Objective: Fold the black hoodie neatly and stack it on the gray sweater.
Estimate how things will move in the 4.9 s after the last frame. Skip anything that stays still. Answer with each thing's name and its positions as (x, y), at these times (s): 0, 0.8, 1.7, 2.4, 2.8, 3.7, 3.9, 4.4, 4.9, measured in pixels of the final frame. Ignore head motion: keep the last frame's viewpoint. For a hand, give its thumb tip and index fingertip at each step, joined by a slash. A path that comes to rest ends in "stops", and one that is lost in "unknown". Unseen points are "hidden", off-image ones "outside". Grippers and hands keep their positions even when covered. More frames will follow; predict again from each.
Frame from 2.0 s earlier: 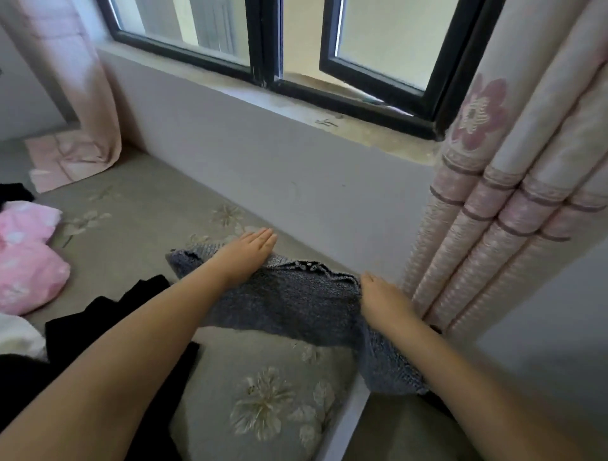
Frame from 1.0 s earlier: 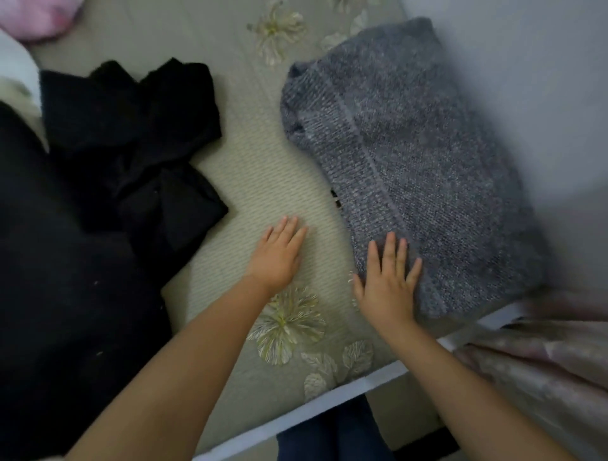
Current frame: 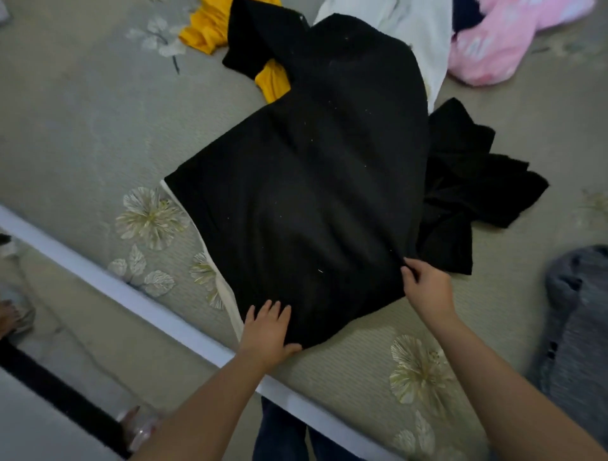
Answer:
black hoodie with cream hood: (313, 181) (301, 165) (72, 139) (135, 148) (128, 100) (142, 122) (132, 134) (116, 99) (178, 99)
left hand: (299, 337)/(289, 299) (178, 194)/(184, 205) outside (55, 78)/(56, 85) (9, 31)/(12, 9) (67, 53)/(77, 48) (74, 41)/(85, 39) outside outside
right hand: (404, 267)/(406, 256) (399, 144)/(409, 126) (65, 111)/(79, 104) (188, 95)/(204, 99) outside (169, 15)/(185, 28) (193, 35)/(214, 45) outside outside

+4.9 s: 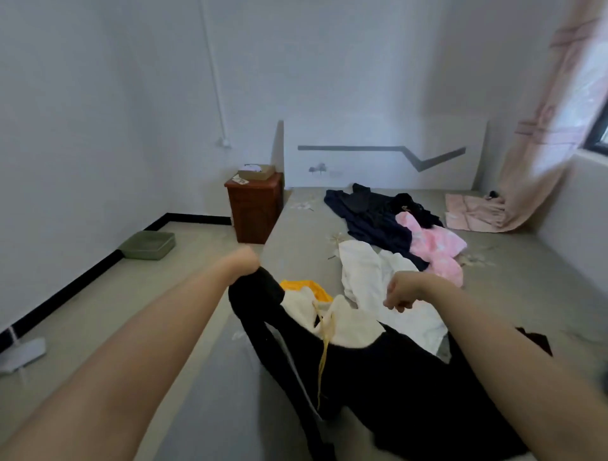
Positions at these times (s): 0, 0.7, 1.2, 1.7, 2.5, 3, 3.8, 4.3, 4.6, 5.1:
black hoodie with cream hood: (380, 380) outside outside outside outside (225, 449) (282, 410) (281, 419) (277, 411) (284, 370)
left hand: (250, 260)/(250, 264) (151, 407)/(158, 396) (75, 275)/(81, 270) outside/(5, 222) outside (90, 235)/(92, 218) (245, 404)/(246, 384) (238, 433)/(236, 409) (234, 416)/(240, 397) (276, 302)/(270, 301)
right hand: (384, 301)/(395, 309) outside (406, 267)/(401, 256) (455, 222)/(449, 194) (521, 170)/(513, 137) (369, 240)/(379, 234) (332, 416)/(344, 397) (365, 458)/(381, 435) (327, 392)/(333, 374) (312, 292)/(323, 299)

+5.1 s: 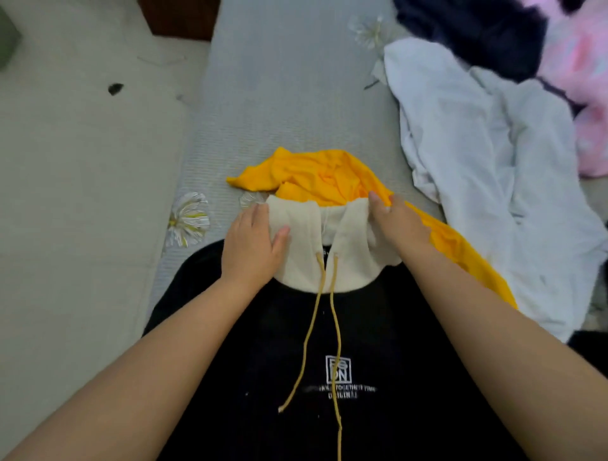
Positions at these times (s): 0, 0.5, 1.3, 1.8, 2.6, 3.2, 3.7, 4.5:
black hoodie with cream hood: (333, 399) (336, 349) (326, 423) (320, 458) outside outside outside outside
left hand: (283, 222)/(264, 211) (245, 160)/(257, 157) (275, 340)/(256, 315) (253, 367)/(258, 331) outside outside (234, 444)/(237, 427) (197, 276)/(178, 280)
right hand: (372, 191)/(388, 198) (407, 171)/(412, 156) (330, 355)/(341, 325) (330, 359)/(341, 316) outside outside (437, 440)/(458, 400) (478, 358)/(451, 323)

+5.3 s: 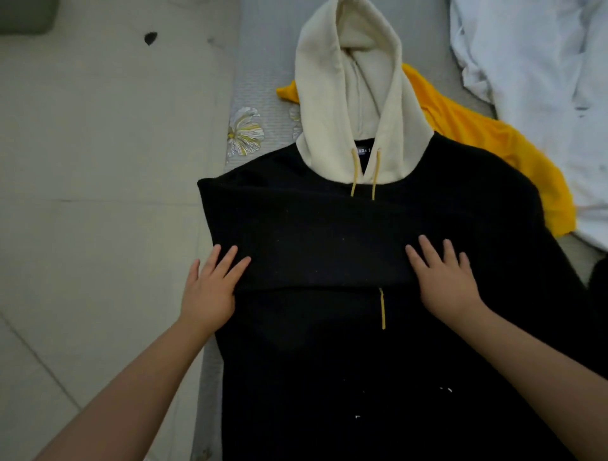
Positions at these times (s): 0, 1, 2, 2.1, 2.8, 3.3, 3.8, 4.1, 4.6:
black hoodie with cream hood: (375, 309) (370, 301) (405, 318) (418, 323) (431, 382) (373, 330) (368, 316) (369, 315) (372, 303)
left hand: (224, 290)/(244, 249) (228, 194)/(230, 177) (431, 389)/(421, 333) (432, 387)/(424, 330) (316, 318)/(285, 270) (291, 299)/(239, 259) (265, 276)/(244, 228) (290, 237)/(272, 209) (293, 220)/(288, 196)
right hand: (421, 278)/(410, 236) (408, 292)/(409, 240) (606, 457)/outside outside (474, 248)/(452, 207) (458, 314)/(453, 262) (463, 308)/(445, 263) (478, 211)/(471, 176) (503, 177)/(507, 156)

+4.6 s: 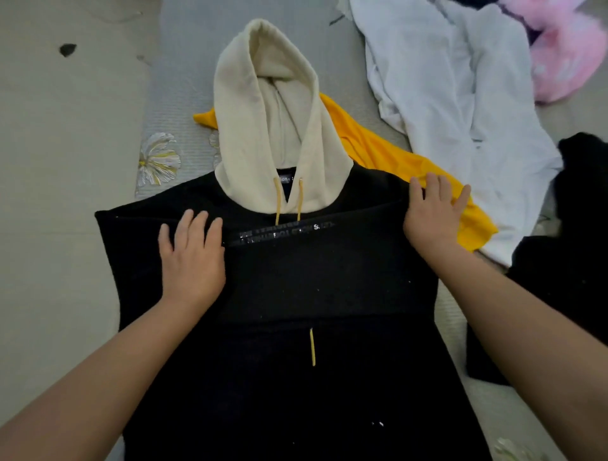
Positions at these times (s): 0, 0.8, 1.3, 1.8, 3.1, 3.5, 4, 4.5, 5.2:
black hoodie with cream hood: (299, 342) (307, 361) (305, 374) (299, 405) outside (325, 425) (301, 379) (307, 408) (295, 332)
left hand: (212, 256)/(205, 230) (252, 287)/(236, 252) outside outside outside outside/(124, 448) outside outside (231, 196)/(217, 185)
right hand: (417, 205)/(419, 185) (365, 279)/(373, 249) outside outside outside/(497, 417) (480, 374)/(448, 331) (426, 460)/(412, 449) (382, 432)/(381, 417) (325, 145)/(343, 134)

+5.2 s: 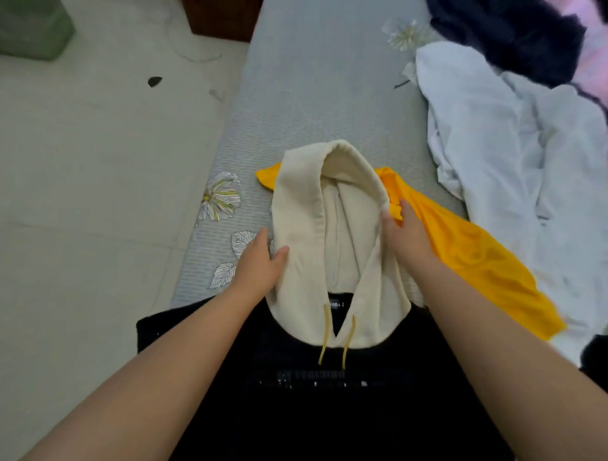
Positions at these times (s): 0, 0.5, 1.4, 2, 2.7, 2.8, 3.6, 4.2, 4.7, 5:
black hoodie with cream hood: (328, 399) (334, 436) outside outside (332, 433) (329, 428) (335, 423) outside outside outside
left hand: (284, 244)/(271, 230) (276, 266)/(294, 256) outside outside (203, 325)/(212, 287) (232, 332)/(233, 295) (269, 338)/(273, 294) outside outside outside
right hand: (383, 207)/(401, 197) (401, 274)/(384, 250) outside outside (452, 327)/(442, 288) (435, 328)/(430, 290) outside/(286, 435) outside outside outside

